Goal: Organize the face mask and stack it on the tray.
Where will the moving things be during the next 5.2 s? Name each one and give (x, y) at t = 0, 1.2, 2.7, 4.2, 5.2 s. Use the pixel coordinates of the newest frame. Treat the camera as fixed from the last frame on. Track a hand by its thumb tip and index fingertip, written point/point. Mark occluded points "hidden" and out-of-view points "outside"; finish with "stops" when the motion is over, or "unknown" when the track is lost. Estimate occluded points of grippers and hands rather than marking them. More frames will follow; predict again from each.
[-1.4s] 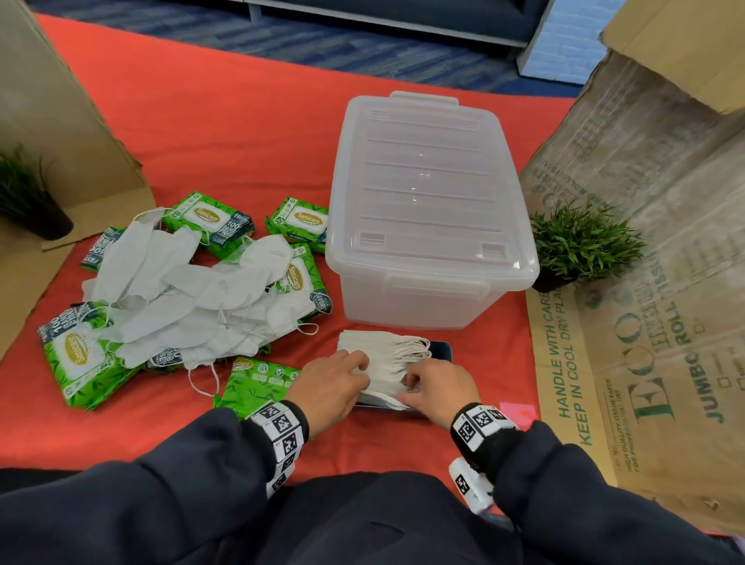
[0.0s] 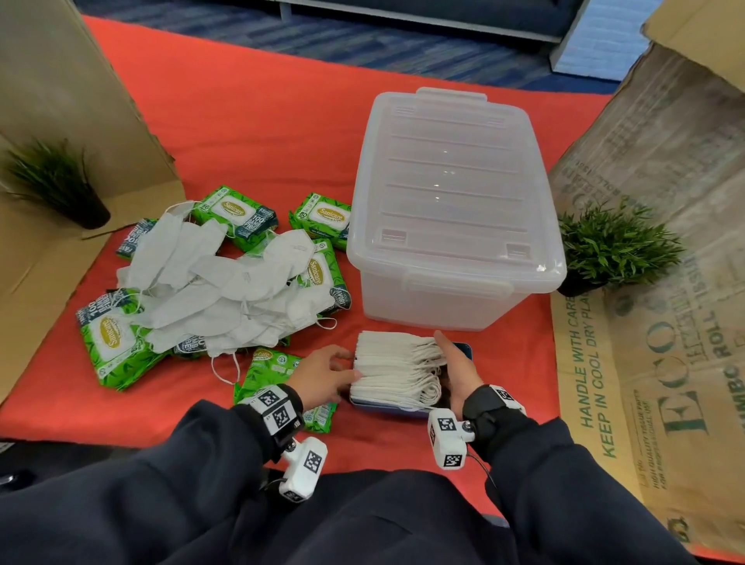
white folded KN95 mask: (290, 252) (290, 252) (283, 246) (218, 248) (217, 305)
bunch of loose white masks: (221, 297) (221, 297) (243, 293) (209, 291) (209, 291)
left hand: (362, 373)/(355, 357) (311, 353)/(317, 323) (236, 277)/(256, 252) (197, 236)/(198, 226) (214, 273)/(225, 274)
right hand: (424, 334)/(417, 353) (440, 335)/(431, 332) (287, 264)/(299, 229) (234, 238)/(268, 250) (268, 291)/(269, 305)

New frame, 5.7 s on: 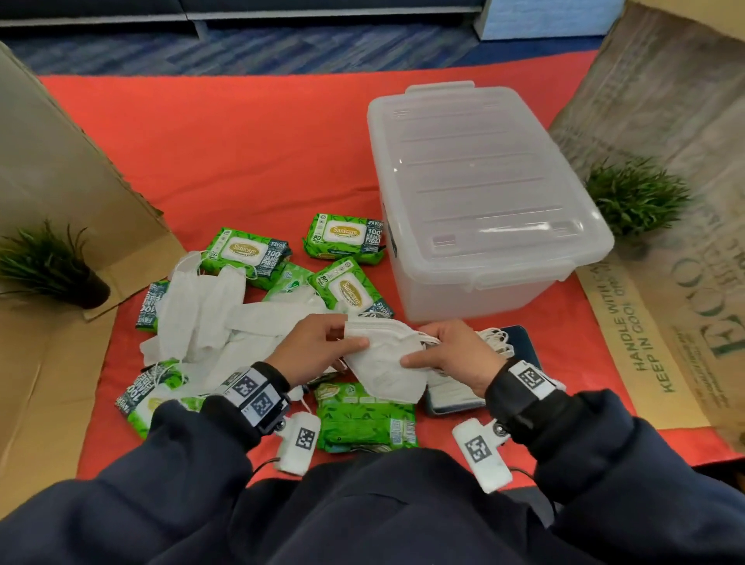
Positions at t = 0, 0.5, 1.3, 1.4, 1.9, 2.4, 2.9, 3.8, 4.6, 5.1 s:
white folded KN95 mask: (385, 358) (445, 371) (419, 365) (397, 360) (461, 367) (476, 393) (477, 394) hidden hidden hidden
stack of folded white masks: (466, 379) (466, 379) (466, 379) (466, 379) (460, 375) (460, 358) (466, 359) (469, 368) stops
left hand: (365, 341)/(364, 340) (427, 368)/(421, 350) (397, 367)/(393, 374) (377, 371)/(377, 377) (426, 374)/(427, 376) (453, 395)/(450, 390) (467, 398)/(457, 396) (439, 398)/(435, 399) (426, 374)/(420, 381) (449, 355)/(420, 320)
right hand: (402, 364)/(404, 356) (456, 374)/(469, 370) (451, 333)/(453, 314) (446, 337)/(451, 303) (471, 369)/(462, 339) (472, 382)/(462, 336) (486, 403)/(480, 387) (510, 336)/(506, 335) (470, 332)/(463, 351) (490, 327)/(468, 347)

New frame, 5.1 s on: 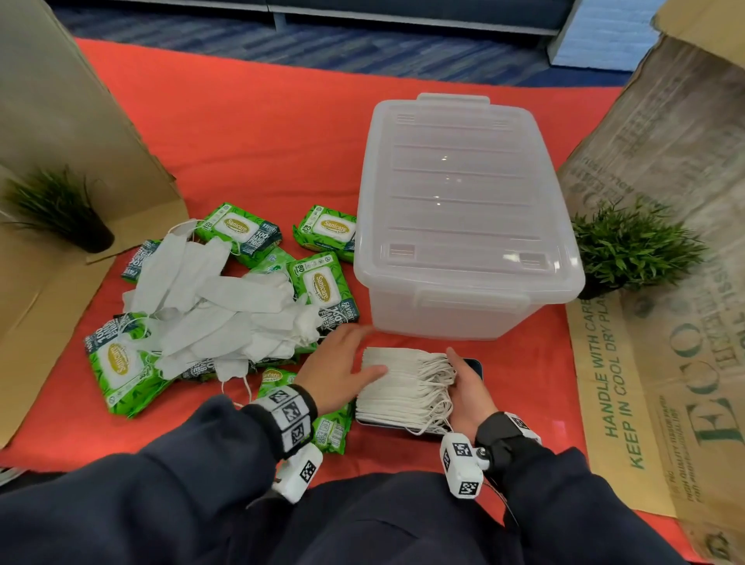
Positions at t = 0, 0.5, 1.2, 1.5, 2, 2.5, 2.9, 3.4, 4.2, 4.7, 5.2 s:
white folded KN95 mask: hidden hidden hidden hidden hidden hidden (285, 281) (281, 264) (281, 272) (229, 255) (188, 250)
bunch of loose white masks: (223, 315) (223, 315) (219, 309) (233, 293) (212, 263) (208, 305) (197, 293) (208, 302) (178, 282) (189, 289) (189, 289)
stack of folded white masks: (403, 388) (409, 390) (406, 370) stops
left hand: (386, 366)/(372, 326) (394, 430)/(392, 349) (220, 372)/(226, 304) (214, 319)/(236, 309) (189, 244)/(199, 234) (186, 320)/(203, 291) (194, 318)/(219, 292) (167, 270)/(153, 249) (183, 242)/(182, 234) (218, 256)/(223, 250) (176, 246)/(183, 242)
right hand: (440, 348)/(421, 365) (439, 350)/(429, 366) (290, 331)/(304, 326) (257, 312)/(291, 296) (301, 270)/(328, 268) (257, 304)/(288, 303) (290, 278)/(290, 274) (288, 261)/(297, 263) (281, 289)/(293, 279) (279, 206)/(295, 206) (298, 200)/(297, 195)

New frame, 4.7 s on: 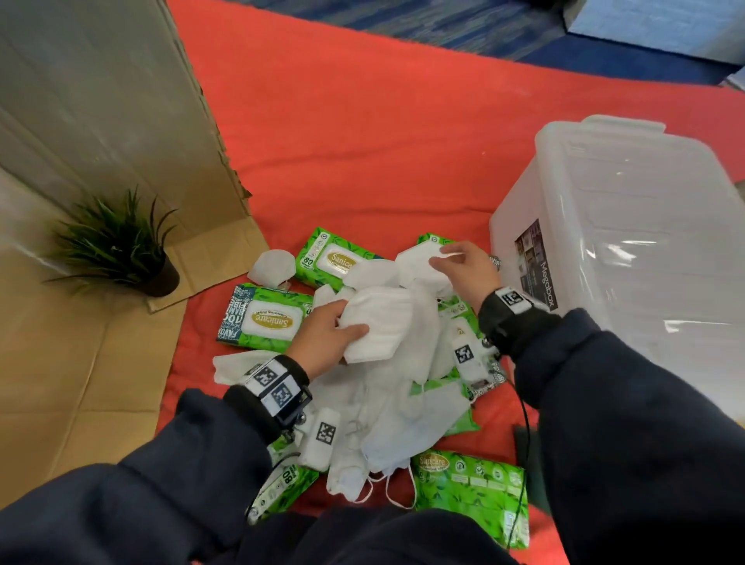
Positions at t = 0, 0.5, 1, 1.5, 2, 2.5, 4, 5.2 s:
white folded KN95 mask: (377, 323) (325, 317) (387, 345) (440, 385) (446, 388) (425, 424) (512, 486) (640, 522)
bunch of loose white masks: (384, 390) (384, 390) (384, 390) (358, 395) (361, 365) stops
left hand: (366, 325)/(364, 314) (309, 313)/(314, 305) (384, 345)/(380, 324) (329, 340)/(333, 323) (431, 486)/(432, 458) (432, 412)/(432, 387) (499, 465)/(484, 455) (610, 531)/(606, 521)
right hand: (430, 257)/(440, 253) (442, 245)/(442, 239) (409, 351)/(396, 353) (454, 388)/(450, 375) (455, 403)/(445, 386) (435, 424)/(425, 407) (533, 468)/(549, 472) (616, 505)/(586, 435)

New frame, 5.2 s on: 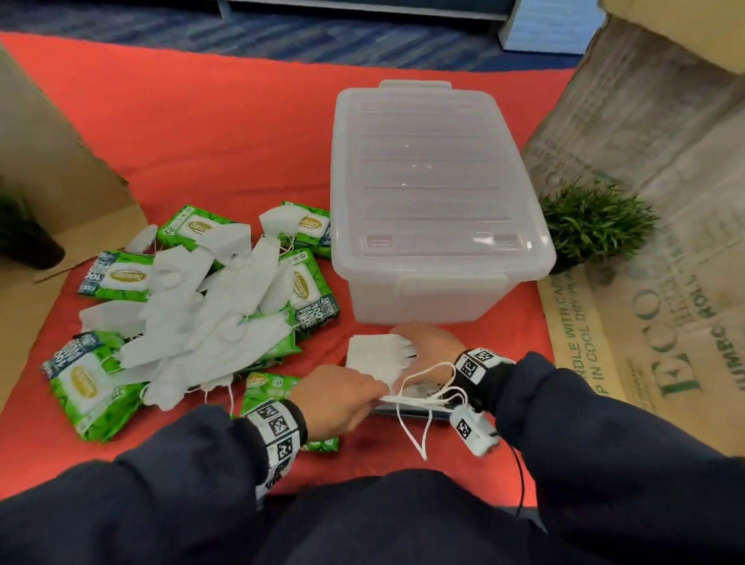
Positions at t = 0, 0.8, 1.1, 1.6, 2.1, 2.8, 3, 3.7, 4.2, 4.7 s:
bunch of loose white masks: (204, 315) (204, 315) (204, 315) (204, 315) (204, 315) (204, 315) (204, 315) (204, 315) (196, 309) (97, 244)
stack of folded white masks: (384, 361) (391, 370) (393, 375) (395, 376) (396, 380) (407, 382) (409, 382) (398, 374) stops
left hand: (371, 407)/(375, 402) (382, 405)/(374, 405) (371, 407)/(360, 406) (361, 378)/(345, 377) (357, 382)/(353, 385) (418, 434)/(416, 346) (402, 430)/(398, 349) (287, 371)/(278, 327) (192, 371)/(198, 331) (117, 266)/(129, 258)
right hand: (392, 392)/(386, 343) (420, 404)/(424, 398) (461, 402)/(463, 401) (434, 359)/(432, 362) (411, 351)/(411, 369) (439, 345)/(416, 360) (443, 338)/(416, 358) (423, 335)/(425, 322) (244, 352)/(244, 367) (247, 305)/(248, 300)

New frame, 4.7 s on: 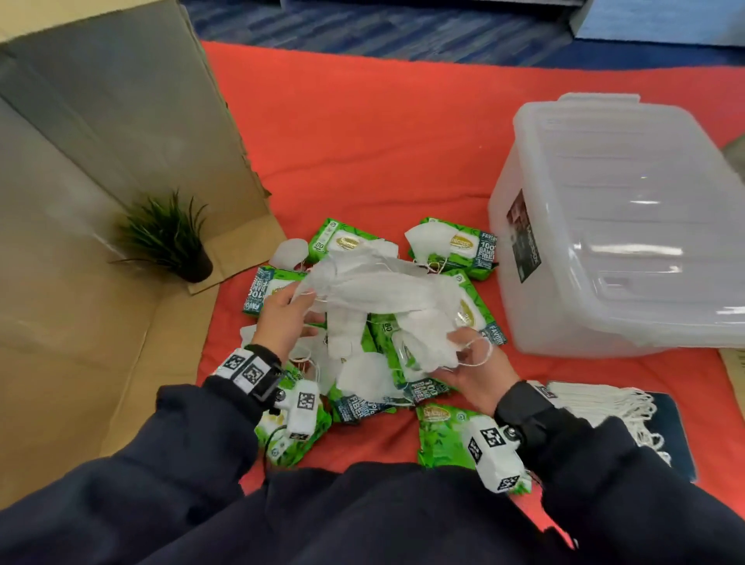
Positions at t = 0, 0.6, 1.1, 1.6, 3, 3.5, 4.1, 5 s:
long white KF94 mask: (320, 280) (285, 267) (349, 265) (347, 283) (379, 328) (381, 337) (414, 381) (472, 452)
long white KF94 mask: (428, 338) (444, 327) (430, 317) (434, 315) (388, 342) (416, 368) (424, 359) (424, 359)
bunch of loose white masks: (370, 291) (341, 286) stops
left hand: (311, 293)/(319, 285) (267, 290)/(280, 292) (336, 299)/(335, 277) (356, 313)/(360, 296) (377, 308)/(364, 285) (303, 284)/(287, 296) (276, 268)/(265, 305) (415, 419)/(408, 421)
right hand: (447, 340)/(443, 333) (497, 333)/(497, 330) (457, 339)/(455, 317) (430, 364)/(423, 336) (410, 388)/(395, 383) (475, 364)/(471, 371) (484, 449)/(521, 453) (540, 438)/(548, 451)

